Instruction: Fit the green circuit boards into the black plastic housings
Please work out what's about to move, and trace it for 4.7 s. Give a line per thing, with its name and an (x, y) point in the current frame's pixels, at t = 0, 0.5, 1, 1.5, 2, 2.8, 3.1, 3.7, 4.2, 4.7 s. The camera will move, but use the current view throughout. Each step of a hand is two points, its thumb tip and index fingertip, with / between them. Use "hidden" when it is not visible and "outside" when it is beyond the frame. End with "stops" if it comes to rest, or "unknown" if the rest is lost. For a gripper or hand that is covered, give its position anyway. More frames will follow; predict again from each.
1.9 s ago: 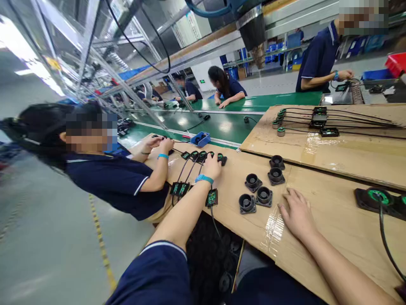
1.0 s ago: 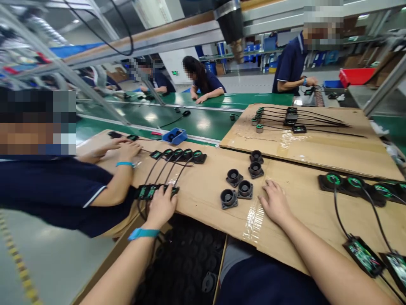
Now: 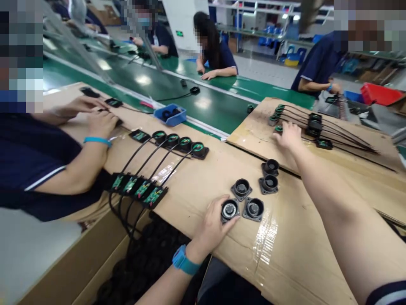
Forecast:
black plastic housing: (230, 210) (228, 211) (268, 261) (275, 236) (272, 239) (289, 223) (292, 229) (293, 231) (298, 229) (289, 222)
round green circuit board with cabled module: (278, 130) (301, 161) (304, 239) (295, 231) (294, 232) (338, 251) (322, 248) (302, 238) (303, 232) (294, 225)
left hand: (235, 217)/(229, 199) (236, 217)/(227, 199) (280, 273)/(276, 246) (283, 243)/(278, 220) (277, 252)/(274, 228) (295, 232)/(293, 216) (295, 234)/(297, 220) (292, 233)/(295, 222) (310, 267)/(295, 213) (294, 273)/(284, 219)
right hand: (273, 134)/(283, 127) (292, 162)/(300, 148) (300, 235)/(298, 230) (300, 229)/(298, 230) (287, 234)/(289, 217) (324, 247)/(331, 224) (306, 244)/(313, 222) (291, 240)/(293, 225) (296, 231)/(296, 218) (289, 231)/(288, 219)

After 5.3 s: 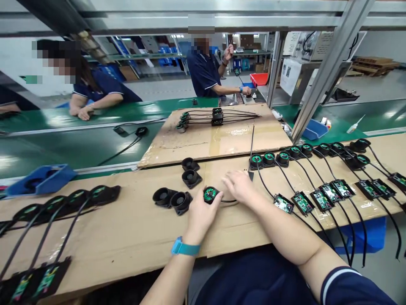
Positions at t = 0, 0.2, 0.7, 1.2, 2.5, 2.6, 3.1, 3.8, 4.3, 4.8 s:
black plastic housing: (211, 196) (213, 196) hidden hidden (122, 190) stops
black plastic housing: (164, 197) (164, 197) (164, 197) (164, 197) (165, 194) (164, 194) (170, 192) (167, 213) (204, 206) (204, 206)
round green circuit board with cabled module: (210, 194) (211, 195) hidden hidden (119, 187) stops
round green circuit board with cabled module: hidden hidden hidden (179, 134) (179, 134) (179, 134) (184, 137) (212, 201) (220, 192) (221, 191)
right hand: (221, 182)/(223, 180) (230, 179)/(234, 179) (222, 187)/(224, 186) (224, 182)/(224, 180) (189, 148)/(188, 140) (183, 143)/(180, 133) (182, 141)/(182, 136) (212, 207)/(207, 197) (219, 199)/(217, 190) (219, 198)/(216, 187)

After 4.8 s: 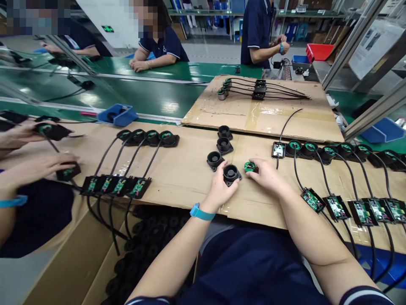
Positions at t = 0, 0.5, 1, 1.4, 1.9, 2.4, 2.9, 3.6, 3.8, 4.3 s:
black plastic housing: (231, 175) (229, 173) (231, 175) (231, 175) (235, 175) (231, 176) (231, 174) (236, 177) (238, 178) (241, 177)
round green circuit board with cabled module: (250, 167) (249, 163) (234, 172) (232, 172) (235, 173) (231, 173) (231, 172) (236, 176) (238, 177) (240, 176)
left hand: (237, 179)/(228, 161) (236, 176)/(228, 164) (234, 178)/(232, 166) (233, 178)/(231, 166) (233, 178)/(232, 167) (232, 178)/(230, 166) (235, 178)/(229, 167) (241, 182)/(236, 167) stops
right hand: (247, 172)/(247, 161) (246, 169)/(246, 159) (232, 179)/(232, 165) (231, 179)/(232, 166) (231, 178)/(233, 166) (231, 179)/(231, 164) (234, 181)/(234, 166) (240, 172)/(243, 165) (241, 169)/(244, 166) (240, 177)/(238, 169)

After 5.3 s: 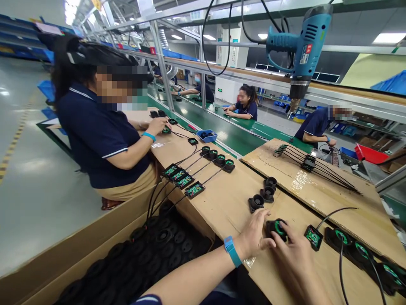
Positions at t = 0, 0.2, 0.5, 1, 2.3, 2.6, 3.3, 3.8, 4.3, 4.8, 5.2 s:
black plastic housing: (277, 230) (293, 227) (285, 227) (271, 233) (213, 178) (225, 177) (245, 175) (245, 175) (245, 175) (245, 175) (243, 170)
round green circuit board with cabled module: (280, 228) (297, 227) (289, 226) (272, 230) (217, 175) (229, 175) (249, 175) (243, 172) (244, 171) (243, 170) (243, 168)
left hand: (277, 253)/(271, 212) (274, 245)/(270, 214) (275, 241)/(272, 217) (279, 239)/(272, 217) (218, 180)/(208, 167) unknown
right hand: (278, 234)/(282, 224) (289, 232)/(295, 224) (281, 230)/(286, 224) (274, 237)/(273, 224) (282, 237)/(283, 239) (283, 235)/(282, 236) (289, 231)/(285, 231) (290, 233)/(286, 232) (290, 232)/(286, 231) stops

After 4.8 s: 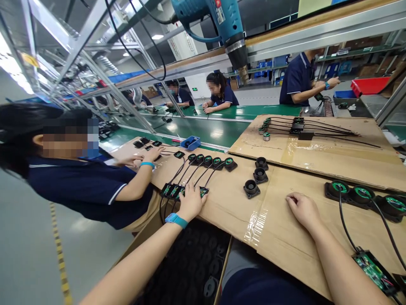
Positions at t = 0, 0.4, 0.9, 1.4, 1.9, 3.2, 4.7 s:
black plastic housing: (230, 164) (230, 161) (226, 166) (216, 164) stops
black plastic housing: (251, 188) (251, 188) (251, 188) (251, 188) (251, 188) (248, 187) (263, 194)
round green circuit board with cabled module: (229, 162) (229, 159) (224, 164) (223, 166) (216, 162) stops
round green circuit board with cabled module: (266, 136) (266, 136) (266, 136) (266, 136) (266, 136) (264, 136) (283, 195)
left hand: (205, 195)/(200, 186) (238, 165)/(236, 156) (233, 175)/(223, 162) (205, 194)/(194, 185) (202, 189)/(190, 180) (240, 190)/(238, 173) (268, 199)/(263, 185)
right hand: (289, 198)/(287, 200) (289, 197)/(288, 199) (289, 196)/(288, 198) (289, 197)/(289, 199) (257, 191)/(258, 185) (262, 139)/(262, 131) (277, 200)/(281, 188)

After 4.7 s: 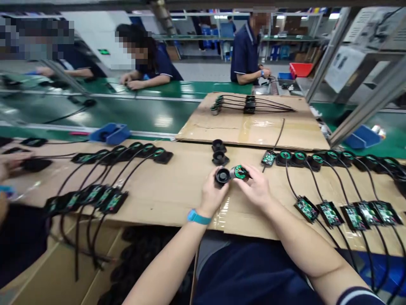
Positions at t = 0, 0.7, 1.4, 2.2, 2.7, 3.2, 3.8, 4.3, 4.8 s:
black plastic housing: (222, 176) (225, 179) (229, 181) (230, 176) (224, 181) (208, 190) (175, 162) (174, 157) (174, 157)
round green circuit board with cabled module: (240, 172) (236, 174) (230, 179) (230, 174) (225, 179) (207, 187) (172, 159) (170, 154) (169, 152)
left hand: (227, 180)/(220, 167) (232, 183)/(226, 171) (229, 184)/(229, 172) (232, 199)/(214, 165) (202, 182)/(201, 170) (216, 186)/(208, 188) (172, 164)/(182, 158) (181, 202)/(171, 181) (164, 199)/(163, 178)
right hand: (235, 178)/(237, 165) (233, 180)/(237, 166) (227, 185)/(228, 175) (226, 180)/(226, 173) (220, 185)/(223, 179) (216, 205)/(214, 182) (242, 183)/(242, 179) (240, 178)/(240, 176) (215, 121)/(215, 112)

